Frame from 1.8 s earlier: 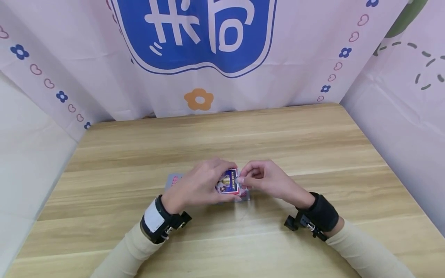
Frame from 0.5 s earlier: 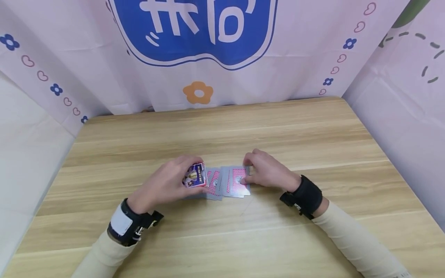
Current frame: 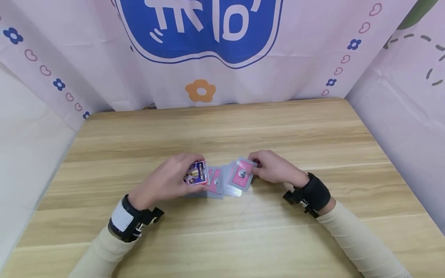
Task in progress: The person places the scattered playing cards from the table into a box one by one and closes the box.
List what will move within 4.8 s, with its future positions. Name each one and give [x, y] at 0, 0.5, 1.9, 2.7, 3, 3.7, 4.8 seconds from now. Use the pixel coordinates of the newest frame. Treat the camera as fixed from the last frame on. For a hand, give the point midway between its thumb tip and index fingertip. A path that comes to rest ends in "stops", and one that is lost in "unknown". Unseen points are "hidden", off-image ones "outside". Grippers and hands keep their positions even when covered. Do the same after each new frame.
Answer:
blue and red card box: [195, 174] [195, 173] [199, 176] [201, 179] [201, 179] [203, 181] [197, 175]
pink-backed playing card: [242, 174] [241, 171] [224, 166] [219, 176] [217, 178] [217, 179] hidden
left hand: [201, 174] [200, 174] [205, 176] [207, 179] [208, 180] [210, 182] [203, 175]
right hand: [243, 172] [242, 166] [225, 169] [221, 175] [219, 176] [213, 180] [237, 172]

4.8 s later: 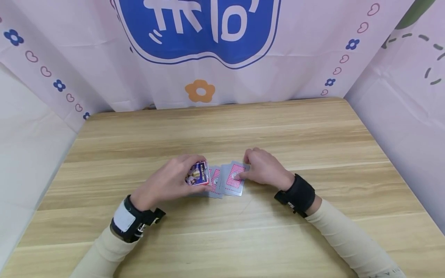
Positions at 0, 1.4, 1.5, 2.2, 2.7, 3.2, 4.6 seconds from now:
pink-backed playing card: [235, 177] [226, 166] [224, 165] [219, 169] [215, 170] [213, 174] hidden
right hand: [236, 172] [223, 165] [221, 165] [214, 171] [220, 165] [214, 176] [231, 171]

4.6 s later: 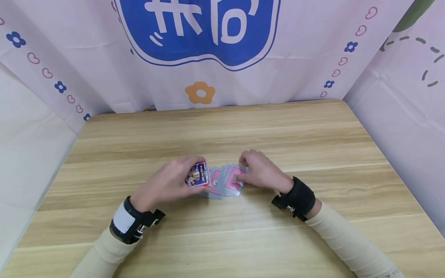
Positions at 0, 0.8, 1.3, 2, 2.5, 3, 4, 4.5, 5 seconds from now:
pink-backed playing card: [235, 179] [235, 180] [227, 168] [219, 170] [216, 171] [214, 177] [214, 179] hidden hidden
right hand: [231, 171] [238, 179] [229, 169] [220, 174] [222, 167] [216, 176] [211, 181] [227, 172] [233, 178]

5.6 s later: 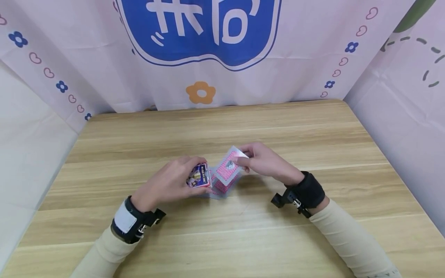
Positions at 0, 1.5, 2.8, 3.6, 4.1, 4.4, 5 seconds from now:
pink-backed playing card: [231, 165] [215, 174] [214, 177] hidden hidden hidden hidden
pink-backed playing card: [223, 184] [223, 184] [223, 184] [226, 181] [228, 177] [229, 164] [220, 169]
right hand: [226, 160] [215, 169] [210, 175] [230, 183] [227, 178] [225, 165] [213, 172]

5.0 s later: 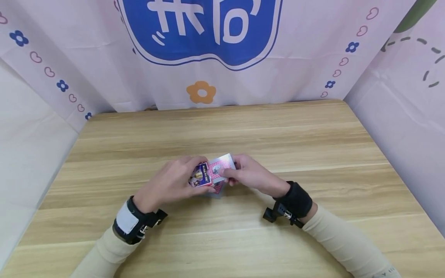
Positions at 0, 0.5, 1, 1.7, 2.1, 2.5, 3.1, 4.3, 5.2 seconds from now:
blue and red card box: [198, 175] [197, 174] [198, 176] [202, 180] [194, 177] [172, 175] [165, 179] [168, 180] [170, 179]
pink-backed playing card: [220, 168] [216, 169] [215, 172] [214, 178] hidden hidden hidden hidden hidden
pink-backed playing card: [217, 188] [217, 188] [217, 188] [217, 188] [217, 188] [217, 188] [216, 177] [186, 171] [183, 173]
left hand: [204, 176] [203, 175] [204, 176] [208, 179] [199, 177] [179, 174] [172, 177] stops
right hand: [213, 171] [222, 164] [218, 167] [209, 177] [207, 169] [216, 173] [217, 172] [186, 173] [183, 172]

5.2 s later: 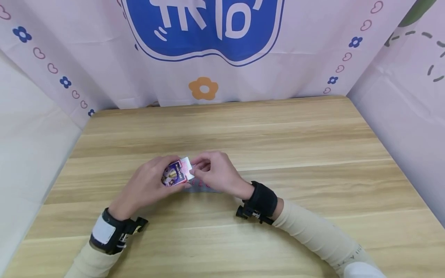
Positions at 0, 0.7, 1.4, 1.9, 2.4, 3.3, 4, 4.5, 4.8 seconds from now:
pink-backed playing card: [213, 184] [213, 184] [213, 184] [215, 177] [215, 169] [198, 164] [191, 169] [186, 170] [185, 171]
right hand: [185, 168] [180, 174] [191, 169] [214, 175] [213, 165] [198, 159] [185, 170] stops

